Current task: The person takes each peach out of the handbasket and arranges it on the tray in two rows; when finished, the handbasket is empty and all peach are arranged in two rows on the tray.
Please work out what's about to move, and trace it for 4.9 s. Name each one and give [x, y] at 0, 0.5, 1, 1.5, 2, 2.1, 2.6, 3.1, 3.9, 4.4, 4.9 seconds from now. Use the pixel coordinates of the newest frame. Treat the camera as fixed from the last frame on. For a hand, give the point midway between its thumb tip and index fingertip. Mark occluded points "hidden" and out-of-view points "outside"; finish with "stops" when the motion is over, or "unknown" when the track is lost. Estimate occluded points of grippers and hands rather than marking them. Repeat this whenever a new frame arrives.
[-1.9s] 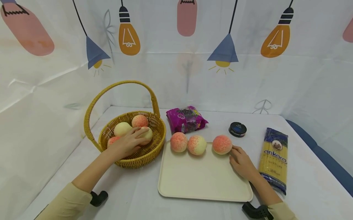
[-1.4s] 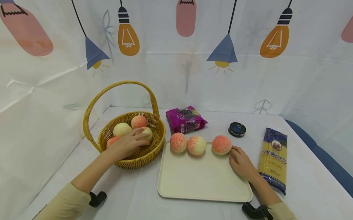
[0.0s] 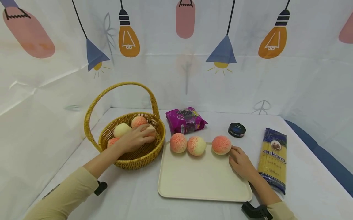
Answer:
pink and cream peach: [148, 133] [150, 132] [151, 132] [152, 131] [152, 131] [152, 131] [153, 128] [161, 128] [188, 142] [208, 157] [220, 168]
left hand: [150, 140] [151, 138] [153, 137] [155, 134] [154, 134] [154, 135] [155, 132] [165, 132] [194, 148] [214, 164] [225, 175]

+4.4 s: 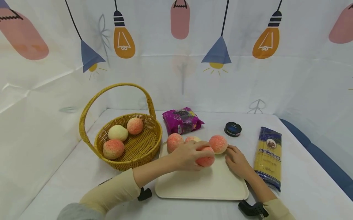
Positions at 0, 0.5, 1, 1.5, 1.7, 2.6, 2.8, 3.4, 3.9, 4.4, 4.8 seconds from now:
pink and cream peach: [205, 156] [216, 167] [224, 166] [218, 163] [214, 162] [220, 167] stops
left hand: [210, 163] [222, 174] [223, 169] [221, 166] [219, 166] [216, 167] [210, 159] [181, 129] [152, 135] [131, 141] [126, 145]

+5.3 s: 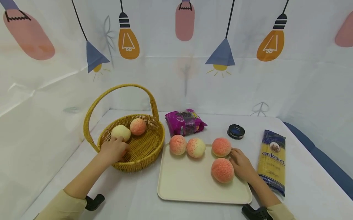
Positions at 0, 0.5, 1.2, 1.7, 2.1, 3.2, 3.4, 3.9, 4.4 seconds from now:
pink and cream peach: [117, 150] [119, 150] [125, 146] [126, 145] [127, 143] [139, 140] [145, 139] [163, 141] [182, 150]
left hand: [126, 156] [124, 150] [130, 150] [130, 147] [133, 146] [143, 143] [150, 142] [169, 146] [188, 157]

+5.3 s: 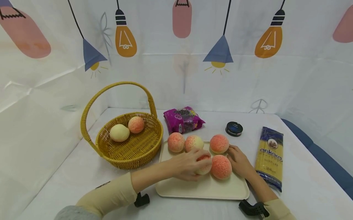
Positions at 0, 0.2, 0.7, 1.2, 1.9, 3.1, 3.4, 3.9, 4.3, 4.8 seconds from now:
left hand: [208, 171] [207, 171] [208, 173] [208, 176] [208, 174] [185, 148] [167, 136] [138, 127] [129, 130] [129, 135]

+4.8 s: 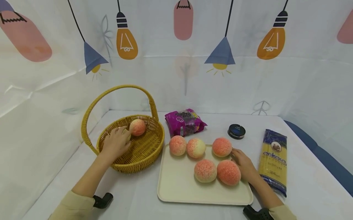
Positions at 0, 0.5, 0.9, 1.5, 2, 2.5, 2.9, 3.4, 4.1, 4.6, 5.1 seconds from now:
pink and cream peach: [120, 135] [122, 135] [122, 133] [122, 135] [128, 141] [134, 143] [136, 143] [139, 141] [140, 141] [141, 135] [150, 132]
left hand: [130, 138] [127, 142] [125, 137] [126, 137] [134, 142] [137, 145] [141, 144] [145, 145] [146, 145] [147, 139] [155, 140]

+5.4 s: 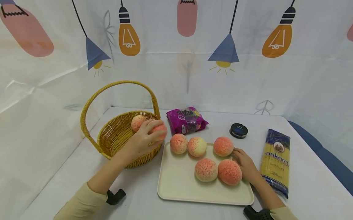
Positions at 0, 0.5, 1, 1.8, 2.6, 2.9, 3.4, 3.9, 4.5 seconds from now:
pink and cream peach: [158, 132] [171, 142] [179, 154] [186, 168] stops
left hand: [163, 139] [175, 150] [184, 163] [190, 176] [195, 174] [192, 171] [194, 174] [190, 165] [171, 142]

